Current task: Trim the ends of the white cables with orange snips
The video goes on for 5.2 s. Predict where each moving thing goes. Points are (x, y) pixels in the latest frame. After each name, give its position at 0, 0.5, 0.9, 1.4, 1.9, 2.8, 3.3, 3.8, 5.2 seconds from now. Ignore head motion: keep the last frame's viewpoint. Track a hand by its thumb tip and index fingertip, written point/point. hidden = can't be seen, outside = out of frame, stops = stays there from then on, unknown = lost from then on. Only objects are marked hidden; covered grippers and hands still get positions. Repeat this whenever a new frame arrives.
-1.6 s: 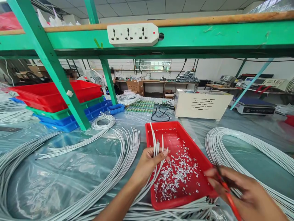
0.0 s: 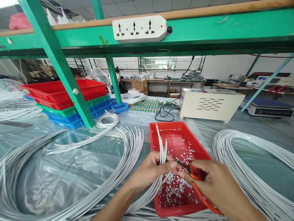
orange-handled snips: (194, 174) (193, 175) (193, 176) (197, 169) (197, 171) (199, 171) (201, 170) (198, 167) (201, 167)
left hand: (178, 163)/(180, 172) (178, 164)/(174, 167) (174, 162)/(178, 166) (180, 163)/(177, 167) (177, 165)/(178, 172) (185, 165)/(187, 165) (186, 166)/(186, 166) (184, 167)/(184, 169) (181, 166)/(178, 167)
right hand: (183, 173)/(204, 180) (180, 173)/(202, 182) (179, 175)/(199, 185) (180, 171)/(182, 163) (178, 167)/(181, 165) (181, 173)/(181, 158) (181, 170)/(184, 164) (181, 167)/(184, 161) (186, 162)/(184, 154)

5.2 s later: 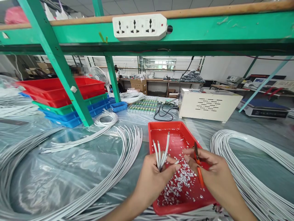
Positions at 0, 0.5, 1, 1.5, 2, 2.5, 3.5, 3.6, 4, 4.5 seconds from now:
orange-handled snips: (198, 166) (199, 169) (195, 168) (196, 166) (198, 164) (195, 163) (192, 174) (192, 174) (195, 167) (190, 164)
left hand: (179, 165)/(176, 165) (181, 166)/(177, 171) (176, 164)/(176, 172) (180, 167)/(176, 168) (189, 168)/(195, 172) (185, 165)/(188, 167) (176, 164)/(182, 172) (176, 164)/(182, 172) (178, 159)/(180, 163) (176, 158)/(173, 164)
right hand: (184, 160)/(183, 153) (181, 168)/(182, 157) (177, 165)/(178, 162) (178, 166)/(179, 159) (182, 158)/(184, 164) (182, 156)/(185, 164) (184, 166)/(182, 167) (183, 167)/(183, 171) (188, 163)/(189, 162) (185, 158)/(193, 166)

